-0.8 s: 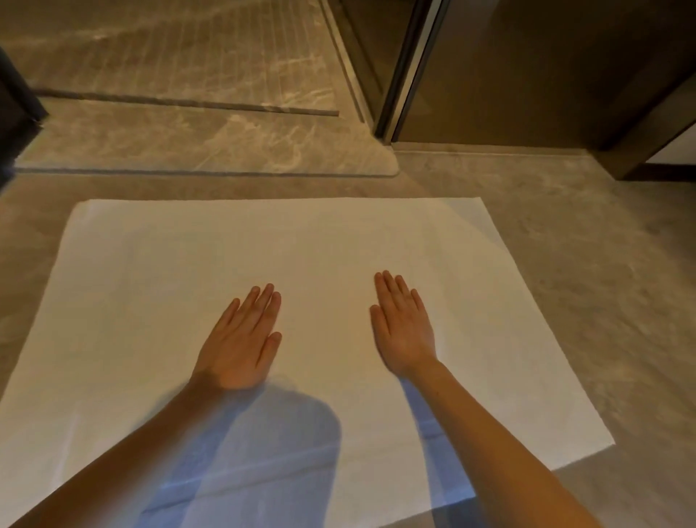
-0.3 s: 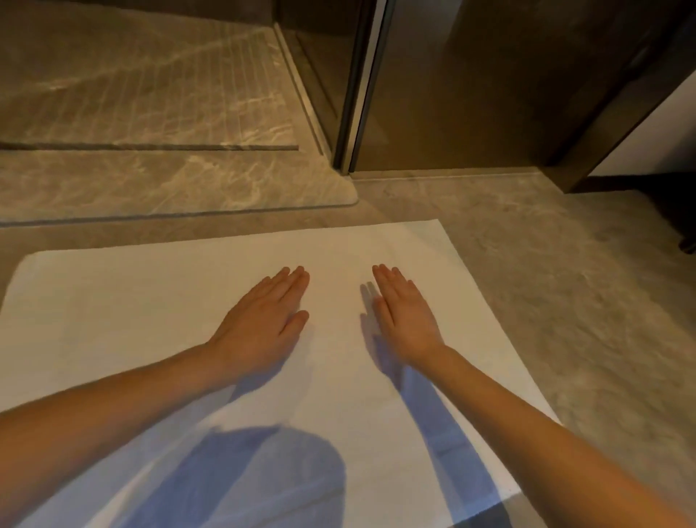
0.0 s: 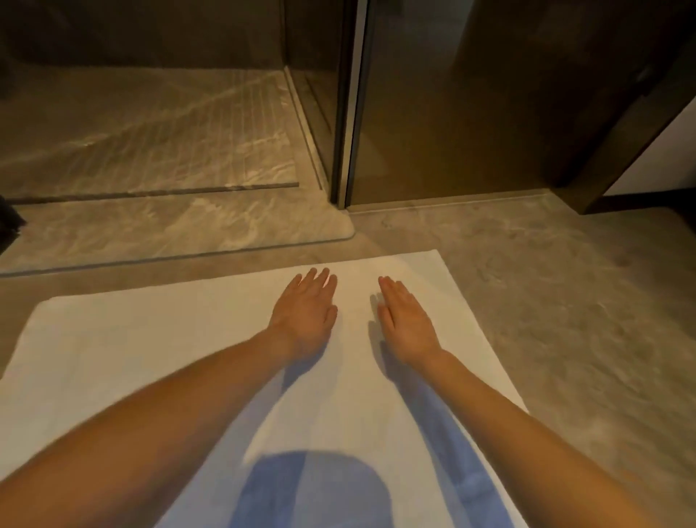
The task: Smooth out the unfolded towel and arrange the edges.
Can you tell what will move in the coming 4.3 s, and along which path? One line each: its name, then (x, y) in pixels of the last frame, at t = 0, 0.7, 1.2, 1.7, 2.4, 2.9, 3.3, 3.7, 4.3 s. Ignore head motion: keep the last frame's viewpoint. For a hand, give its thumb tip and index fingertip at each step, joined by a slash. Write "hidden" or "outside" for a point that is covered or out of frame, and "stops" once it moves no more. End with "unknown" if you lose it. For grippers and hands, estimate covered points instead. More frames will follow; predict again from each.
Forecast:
white towel: (250, 392) (278, 364) (266, 375) (264, 394) (255, 399) (243, 413) (257, 395) (252, 401) (267, 401)
left hand: (334, 303)/(334, 271) (343, 314)/(335, 287) (343, 314)/(336, 287) (336, 366)/(325, 328) (341, 365)/(323, 331) (340, 441)/(334, 392) (344, 448)/(332, 406) (351, 446)/(335, 397) (396, 525)/(383, 470)
right hand: (382, 300)/(383, 275) (374, 281)/(372, 259) (410, 276)/(414, 255) (332, 360)/(330, 330) (450, 334)/(454, 309) (341, 427)/(340, 387) (422, 404)/(420, 367) (475, 388)/(475, 357) (432, 483)/(432, 433)

